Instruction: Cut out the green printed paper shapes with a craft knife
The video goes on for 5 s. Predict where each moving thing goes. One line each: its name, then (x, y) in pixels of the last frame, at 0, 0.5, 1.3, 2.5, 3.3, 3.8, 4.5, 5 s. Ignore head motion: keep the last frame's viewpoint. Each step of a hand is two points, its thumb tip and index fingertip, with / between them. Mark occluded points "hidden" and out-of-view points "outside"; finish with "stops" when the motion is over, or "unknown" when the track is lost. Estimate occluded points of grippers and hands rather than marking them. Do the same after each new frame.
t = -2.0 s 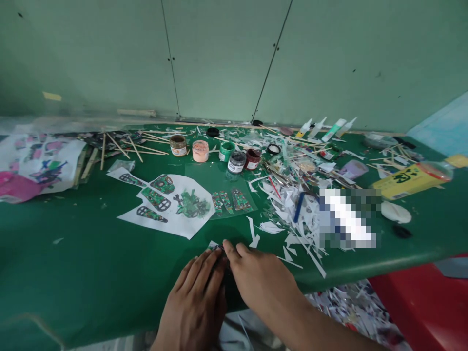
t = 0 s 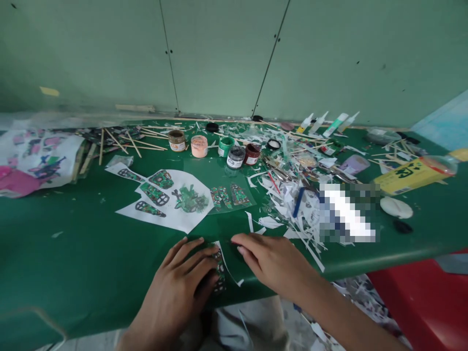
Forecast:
green patterned paper cutout: (219, 270) (214, 274) (213, 273) (206, 257) (210, 271) (228, 267) stops
left hand: (211, 271)/(220, 265) (199, 273)/(224, 259) (201, 272)/(225, 257) (186, 258)/(218, 256) (200, 265)/(219, 256) (217, 268)/(224, 251) stops
right hand: (244, 249)/(232, 242) (242, 250)/(224, 243) (236, 252)/(222, 245) (237, 257)/(222, 249) (253, 248)/(239, 239) (252, 239)/(241, 228) (234, 251)/(221, 235) (234, 251)/(221, 234)

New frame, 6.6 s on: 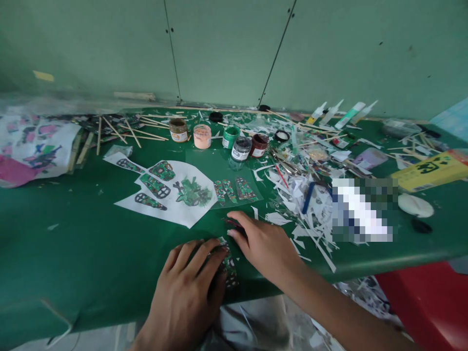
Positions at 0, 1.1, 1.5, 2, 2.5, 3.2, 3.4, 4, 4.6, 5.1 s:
green patterned paper cutout: (229, 265) (230, 252) (219, 247) (234, 202) (207, 195) (203, 198) (203, 198) (196, 199) (204, 197) (198, 199)
white sheet with green printed shapes: (173, 193) (173, 193) (173, 193) (130, 206) (118, 206) (114, 204) stops
pink craft knife: (235, 225) (283, 228) (293, 224) stops
narrow printed paper piece with white border: (127, 164) (127, 164) (127, 164) (93, 166) (87, 164) stops
left hand: (222, 266)/(230, 252) (224, 256)/(225, 249) (206, 230)/(214, 221) (149, 204)/(150, 199) (186, 213)/(188, 215) (189, 212)/(197, 205) (183, 214)/(195, 211) (195, 208)/(200, 195) (192, 207)/(203, 192) (183, 208)/(198, 198)
right hand: (234, 231)/(228, 220) (258, 237)/(252, 222) (237, 245)/(233, 248) (241, 179)/(231, 179) (205, 177)/(194, 178) (202, 182)/(194, 182) (202, 184)/(194, 182) (217, 204)/(203, 197) outside/(181, 327) (306, 287)/(295, 292)

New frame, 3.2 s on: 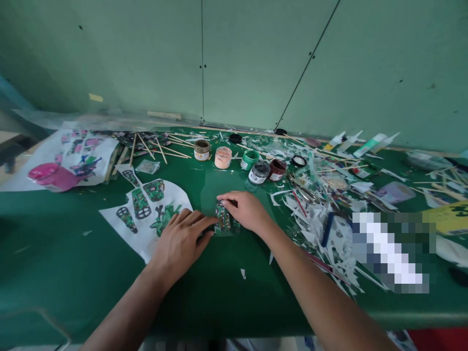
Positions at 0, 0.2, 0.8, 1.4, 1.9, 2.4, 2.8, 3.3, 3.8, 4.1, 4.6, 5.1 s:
narrow printed paper piece with white border: (129, 176) (129, 176) (129, 176) (129, 176) (129, 176) (128, 177) (123, 177) (98, 194) stops
left hand: (209, 230)/(217, 223) (203, 231)/(214, 229) (215, 226)/(220, 213) (213, 225)/(223, 210) (206, 226)/(219, 217) (176, 248)/(184, 233) (162, 255)/(163, 238) (158, 261)/(162, 245) stops
right hand: (223, 200)/(214, 199) (222, 202)/(214, 199) (237, 225)/(222, 215) outside (325, 329)/(311, 333) outside/(338, 346) (401, 253)/(384, 242) (427, 264)/(402, 250) (416, 257)/(397, 243) (420, 261)/(402, 245) (409, 257)/(399, 243) (414, 258)/(399, 241)

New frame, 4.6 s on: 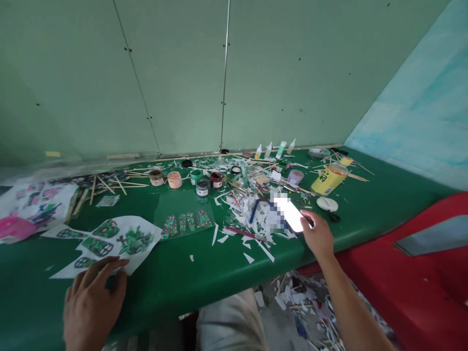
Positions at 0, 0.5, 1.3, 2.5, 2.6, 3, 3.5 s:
right hand: (302, 219)/(299, 212) (305, 218)/(300, 211) (301, 213)/(294, 210) (315, 216)/(304, 216) (316, 218)/(305, 217) (302, 223)/(296, 207) (302, 219)/(293, 211)

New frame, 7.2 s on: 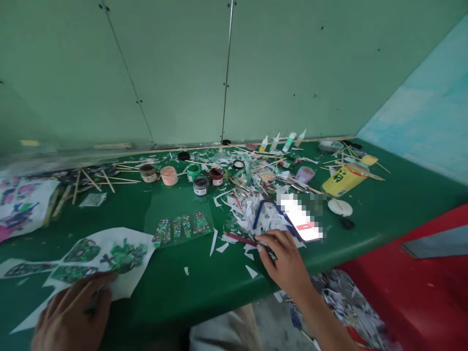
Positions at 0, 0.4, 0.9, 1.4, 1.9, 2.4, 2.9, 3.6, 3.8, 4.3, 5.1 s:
white sheet with green printed shapes: hidden (115, 274) (141, 286) (172, 298) (175, 350) (151, 343) (152, 345) (154, 346) (154, 346) (152, 347) (143, 346)
pink craft knife: (247, 242) (247, 235) (233, 236) (213, 256) (203, 254) (200, 256) (198, 259) (200, 262) (200, 262) (206, 261) (208, 258)
narrow printed paper piece with white border: hidden (51, 258) (80, 256) (128, 245) (172, 251) (191, 245) (190, 247) (190, 247) (189, 247) (189, 250) (192, 251)
right hand: (262, 245)/(255, 240) (252, 242)/(251, 244) (235, 256)/(231, 246) (209, 277)/(202, 266) (195, 273)/(185, 261) (200, 276)/(188, 260) (204, 287)/(191, 265) (211, 292)/(194, 268) (210, 292)/(193, 269) (224, 282)/(198, 267) (206, 273)/(194, 258)

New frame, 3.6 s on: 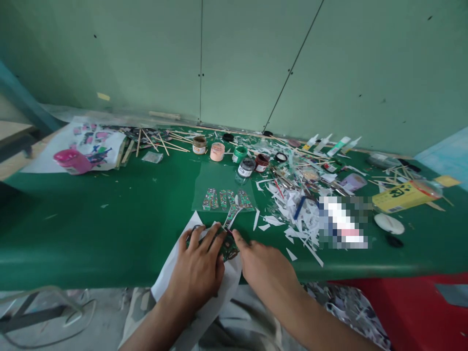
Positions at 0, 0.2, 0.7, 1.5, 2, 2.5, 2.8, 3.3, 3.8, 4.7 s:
white sheet with green printed shapes: (205, 278) (205, 278) (204, 279) (198, 275) (197, 272) (150, 233) (159, 204) (164, 203) (174, 213) (197, 190)
pink craft knife: (229, 232) (229, 232) (235, 233) (237, 232) (230, 229) (241, 227) (230, 236) (247, 230) (240, 234) (265, 201)
narrow printed paper piece with white border: (233, 214) (232, 213) (232, 215) (234, 217) (237, 217) (250, 219) (237, 223) (251, 228) (240, 231) (251, 223)
left hand: (216, 253)/(226, 233) (216, 254)/(226, 234) (216, 254)/(226, 235) (207, 258)/(220, 242) (204, 258)/(220, 242) (168, 226)/(183, 217) (182, 207)/(187, 198) (178, 227)/(178, 216) (186, 227)/(187, 213) (235, 242)/(243, 237)
right hand: (253, 253)/(235, 232) (252, 254)/(235, 232) (265, 250)/(238, 231) (247, 238)/(234, 224) (242, 236)/(231, 220) (252, 236)/(244, 221) (239, 239)/(233, 222) (254, 238)/(246, 227) (247, 234)/(238, 219) (258, 203)/(251, 196)

